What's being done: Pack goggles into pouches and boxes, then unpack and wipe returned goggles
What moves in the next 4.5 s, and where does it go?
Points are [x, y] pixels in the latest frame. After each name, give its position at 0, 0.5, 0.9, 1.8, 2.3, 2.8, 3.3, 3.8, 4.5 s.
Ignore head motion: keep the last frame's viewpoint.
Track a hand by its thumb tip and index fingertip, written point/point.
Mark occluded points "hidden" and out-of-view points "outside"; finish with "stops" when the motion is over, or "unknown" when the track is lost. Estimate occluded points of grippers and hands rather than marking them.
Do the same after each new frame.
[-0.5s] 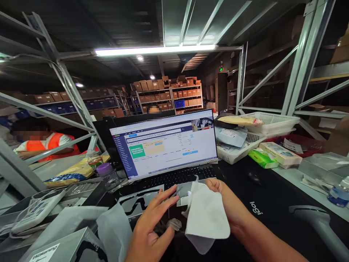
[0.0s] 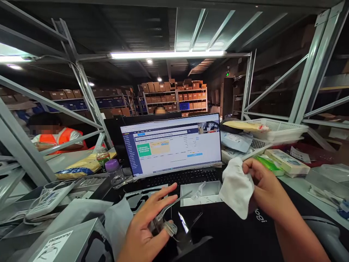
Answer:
clear-lens goggles with tag: [183, 222] [185, 222] [188, 227] [189, 227] [184, 229] [183, 229] [185, 207] [181, 207] [197, 204]
light grey cleaning cloth: [236, 188] [234, 188] [220, 195] [191, 201] [205, 221] [202, 229] [200, 202] [191, 225] [205, 206]
left hand: [168, 216]/[176, 197] [169, 220]/[179, 199] [170, 228]/[184, 199] [176, 227]/[191, 199] [168, 219]/[177, 199] [170, 220]/[177, 210] [177, 226]/[171, 195] [180, 226]/[172, 196] [174, 235]/[190, 208]
right hand: [238, 182]/[244, 174] [248, 188]/[235, 176] [232, 204]/[224, 181] [198, 210]/[192, 206] [204, 230]/[214, 215] [198, 240]/[212, 225] [196, 204]/[212, 207] [185, 232]/[202, 229] [207, 193]/[222, 195]

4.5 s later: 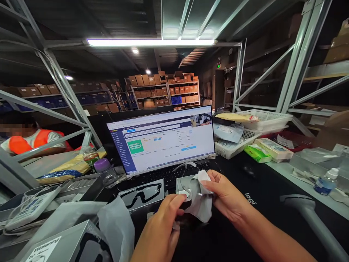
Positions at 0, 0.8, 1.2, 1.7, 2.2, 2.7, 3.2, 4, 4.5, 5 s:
clear-lens goggles with tag: [192, 195] [192, 193] [189, 195] [192, 196] [184, 198] [181, 197] [182, 196] [174, 204] [177, 202] [176, 201]
light grey cleaning cloth: [200, 196] [204, 196] [195, 197] [202, 195] [196, 202] [190, 207] [224, 160] [194, 191] [189, 186] [194, 195]
left hand: [171, 226]/[185, 200] [177, 210]/[187, 198] [183, 212]/[182, 201] [183, 211]/[186, 206] [181, 211]/[183, 205] [178, 211]/[177, 201] [175, 207]/[178, 199] [179, 213]/[184, 205] [179, 211]/[182, 203] [177, 216]/[179, 202]
right hand: [201, 184]/[216, 185] [202, 186]/[218, 186] [196, 189]/[208, 190] [204, 182]/[216, 183] [191, 203]/[210, 197] [185, 211]/[204, 208] [221, 160]/[226, 163] [192, 211]/[177, 203] [193, 208]/[178, 200] [190, 236]/[174, 228]

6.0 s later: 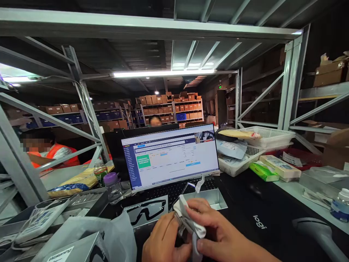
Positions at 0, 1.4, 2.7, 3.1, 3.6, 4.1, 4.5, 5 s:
clear-lens goggles with tag: [183, 217] [190, 218] [186, 217] [189, 216] [190, 217] [192, 217] [189, 215] [182, 214]
light grey cleaning cloth: [190, 222] [196, 222] [205, 221] [231, 187] [226, 191] [236, 189] [209, 207] [188, 210]
left hand: [183, 228]/[185, 217] [189, 232]/[190, 220] [181, 226]/[182, 218] [182, 226]/[182, 222] [183, 227]/[185, 224] [185, 226]/[186, 223] [185, 223]/[184, 222] [187, 226]/[181, 221]
right hand: [199, 256]/[182, 211] [195, 230]/[191, 225] [212, 229]/[198, 234] [231, 188]/[223, 177] [228, 187]/[220, 178] [234, 169]/[232, 175] [216, 172]/[213, 185] [203, 209]/[191, 220]

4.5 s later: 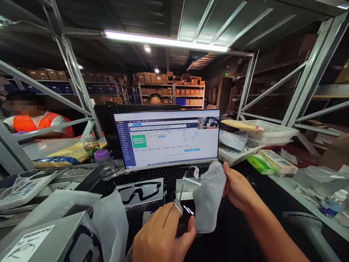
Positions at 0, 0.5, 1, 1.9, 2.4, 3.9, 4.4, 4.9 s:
clear-lens goggles with tag: [188, 204] [180, 202] [186, 206] [193, 198] [188, 199] [186, 197] [182, 197] [184, 190]
light grey cleaning cloth: [209, 196] [190, 201] [200, 199] [201, 193] [197, 198] [197, 201] [195, 200] [207, 194]
left hand: [184, 213]/[182, 211] [186, 217]/[179, 209] [196, 223]/[193, 214] [189, 217]/[193, 208] [187, 216]/[188, 205] [183, 213]/[187, 204] [177, 212]/[184, 200] [179, 208]/[181, 202]
right hand: [222, 161]/[214, 174] [209, 203]/[192, 212] [195, 214]/[215, 212] [206, 186]/[216, 190] [195, 204]/[210, 202] [199, 211]/[186, 197] [189, 229]/[176, 217] [210, 175]/[212, 168]

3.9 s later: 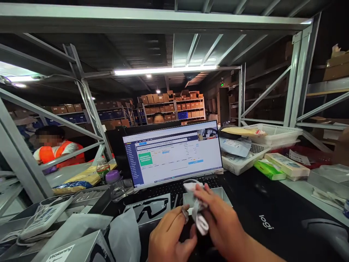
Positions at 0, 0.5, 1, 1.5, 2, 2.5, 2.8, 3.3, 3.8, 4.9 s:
clear-lens goggles with tag: [190, 207] [186, 208] [187, 200] [190, 204] [191, 210] [191, 213] [198, 208] [194, 209] [181, 205] [202, 210]
light grey cleaning cloth: [199, 210] [197, 209] [210, 204] [202, 212] [203, 221] [201, 224] [206, 204] [207, 212] [201, 209] [217, 227]
left hand: [188, 223]/[191, 214] [183, 224]/[188, 211] [184, 218]/[185, 212] [189, 223]/[188, 212] [190, 225]/[189, 213] [190, 227]/[189, 216] [191, 227]/[196, 219] [190, 222]/[194, 215] [182, 217]/[183, 206] [187, 236]/[203, 213]
right hand: [202, 219]/[188, 206] [193, 238]/[180, 227] [210, 184]/[214, 178] [207, 206]/[211, 201] [203, 222]/[211, 212] [201, 227]/[209, 213] [210, 199]/[206, 195] [211, 199]/[209, 191] [203, 195]/[210, 194] [206, 197]/[219, 200]

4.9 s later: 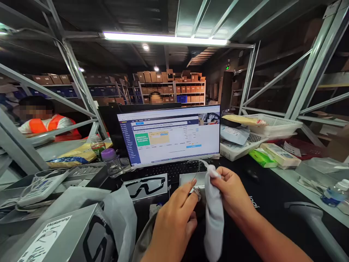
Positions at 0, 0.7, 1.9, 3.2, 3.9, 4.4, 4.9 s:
clear-lens goggles with tag: [198, 191] [183, 191] [186, 209] [182, 200] [180, 195] [181, 198] [187, 201]
light grey cleaning cloth: [214, 207] [193, 211] [226, 176] [195, 181] [225, 185] [195, 209] [189, 215]
left hand: [183, 212]/[200, 194] [190, 216]/[189, 188] [172, 200]/[175, 187] [167, 195]/[171, 186] [170, 191]/[168, 180] [174, 196]/[174, 185] [185, 208]/[189, 195]
right hand: [205, 180]/[216, 183] [191, 203]/[198, 202] [237, 165]/[231, 158] [206, 197]/[193, 186] [224, 169]/[217, 162] [204, 216]/[184, 189] [195, 219]/[179, 225]

